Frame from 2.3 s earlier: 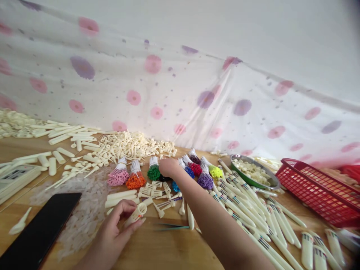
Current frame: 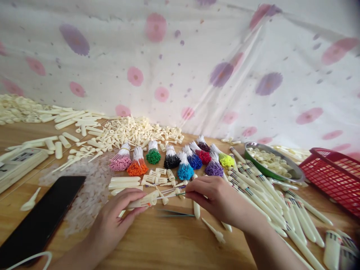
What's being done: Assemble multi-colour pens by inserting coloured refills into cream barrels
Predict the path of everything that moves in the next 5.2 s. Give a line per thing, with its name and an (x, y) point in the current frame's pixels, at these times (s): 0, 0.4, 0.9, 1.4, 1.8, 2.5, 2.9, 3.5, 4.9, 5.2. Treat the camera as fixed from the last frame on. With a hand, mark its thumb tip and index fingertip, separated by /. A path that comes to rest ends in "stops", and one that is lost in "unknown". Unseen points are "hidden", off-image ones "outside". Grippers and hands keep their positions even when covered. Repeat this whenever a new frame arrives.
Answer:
green pen refill: (173, 188) (171, 199) (159, 200) (158, 200) (156, 203) (155, 203) (155, 205) (155, 206) hidden hidden
right hand: (186, 192)/(186, 198) (180, 197)/(181, 204) (163, 200)/(158, 202) (162, 200)/(160, 199) (157, 203)/(158, 202) (159, 203)/(156, 202) (164, 206)/(155, 207) (161, 203)/(154, 207) (155, 209)/(153, 212) (153, 209)/(153, 211)

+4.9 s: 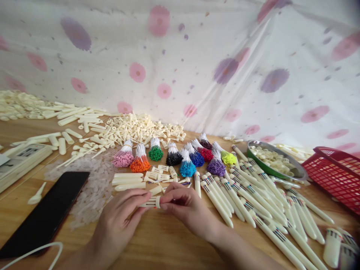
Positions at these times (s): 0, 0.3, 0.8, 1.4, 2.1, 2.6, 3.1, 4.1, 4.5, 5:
cream slotted pen barrel: (148, 202) (149, 201) (148, 197) (144, 194) (147, 196) (146, 196) (143, 195) (145, 198) (149, 200) (155, 204)
black pen refill: hidden hidden hidden hidden hidden (176, 152) (164, 162) (176, 193) (175, 197) (169, 202)
left hand: (142, 201)/(150, 197) (141, 201)/(151, 196) (143, 198)/(150, 195) (145, 196)/(145, 194) (146, 199)/(145, 196) (146, 200)/(145, 196) (143, 198)/(144, 194) (143, 198)/(147, 194) (147, 200)/(151, 197) (151, 202)/(156, 200)
right hand: (158, 205)/(156, 208) (156, 204)/(156, 206) (158, 204)/(157, 201) (170, 183)/(167, 178) (174, 156)/(178, 156) (174, 155)/(175, 159) (179, 170)/(180, 176) (194, 191)/(194, 199) (188, 194)/(191, 204) (169, 199)/(173, 205)

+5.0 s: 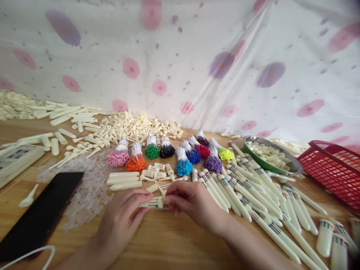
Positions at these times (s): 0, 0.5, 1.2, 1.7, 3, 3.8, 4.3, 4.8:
cream slotted pen barrel: (150, 202) (146, 198) (147, 199) (149, 201) (145, 199) (150, 191) (154, 195) (155, 196)
black pen refill: (165, 200) (157, 197) (150, 199) (151, 201) (151, 196) hidden hidden hidden
left hand: (146, 201)/(152, 199) (141, 198)/(148, 195) (140, 199)/(149, 197) (140, 200)/(150, 199) (149, 200)/(148, 198) (149, 194)/(152, 195) (151, 199)/(154, 191) (152, 200)/(154, 192)
right hand: (164, 198)/(169, 203) (164, 196)/(161, 200) (159, 199)/(157, 207) (158, 201)/(160, 215) (162, 208)/(157, 199) (193, 156)/(195, 162) (187, 162)/(189, 168) (188, 163)/(190, 169)

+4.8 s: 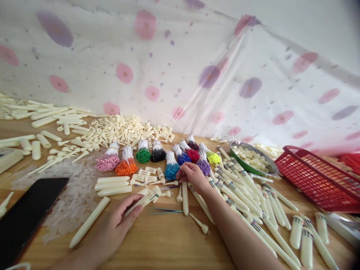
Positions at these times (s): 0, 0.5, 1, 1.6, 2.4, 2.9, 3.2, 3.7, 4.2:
cream slotted pen barrel: (145, 200) (145, 199) (149, 206) (152, 213) (149, 208) (148, 207) (147, 207) (148, 205) (144, 201)
light blue pen refill: (178, 168) (181, 173) (183, 199) (180, 208) (164, 202) (162, 201) (162, 202) (161, 201) hidden
left hand: (142, 205)/(144, 197) (139, 205)/(143, 196) (136, 211)/(145, 200) (141, 217)/(151, 205) (138, 213)/(148, 200) (136, 211)/(145, 199) (135, 212)/(146, 198) (135, 211)/(145, 197) (134, 208)/(143, 194)
right hand: (179, 167)/(181, 172) (185, 178)/(191, 183) (204, 199)/(212, 201) (199, 208)/(206, 208) (163, 199)/(168, 207) (167, 204)/(160, 202) (165, 202)/(161, 204) (163, 203)/(157, 206) (161, 198)/(155, 198)

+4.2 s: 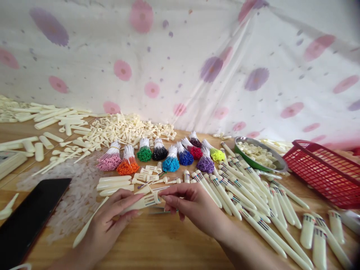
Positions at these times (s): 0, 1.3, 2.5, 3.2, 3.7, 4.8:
cream slotted pen barrel: (145, 201) (138, 197) (141, 207) (143, 207) (142, 209) (149, 210)
light blue pen refill: hidden (148, 196) (150, 211) (153, 207) (151, 213) (154, 212)
teal metal tweezers: hidden (168, 187) (171, 207) (173, 203) (171, 210) (173, 206)
left hand: (135, 208)/(144, 194) (134, 204)/(136, 194) (138, 210)/(139, 200) (136, 209)/(142, 198) (135, 212)/(140, 202) (139, 212)/(149, 203)
right hand: (162, 198)/(156, 199) (178, 188)/(175, 188) (178, 204)/(172, 209) (175, 203)/(174, 203) (178, 207)/(172, 211) (177, 204)/(173, 210)

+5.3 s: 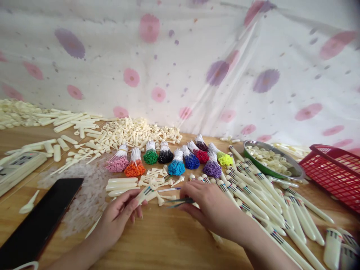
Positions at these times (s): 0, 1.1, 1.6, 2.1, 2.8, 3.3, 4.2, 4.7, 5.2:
cream slotted pen barrel: (145, 194) (150, 198) (150, 196) (149, 194) (149, 195) (155, 201) (156, 204) stops
teal metal tweezers: (183, 202) (177, 225) stops
dark blue pen refill: hidden hidden hidden hidden (180, 181) (182, 193) (181, 198) (181, 198) (172, 199)
left hand: (141, 198)/(145, 193) (146, 201)/(152, 193) (144, 200)/(149, 192) (141, 199)/(147, 191) (142, 200)/(148, 191) (146, 205)/(152, 196) (147, 209)/(155, 199) stops
right hand: (181, 204)/(183, 203) (173, 201)/(165, 184) (183, 176)/(181, 168) unknown

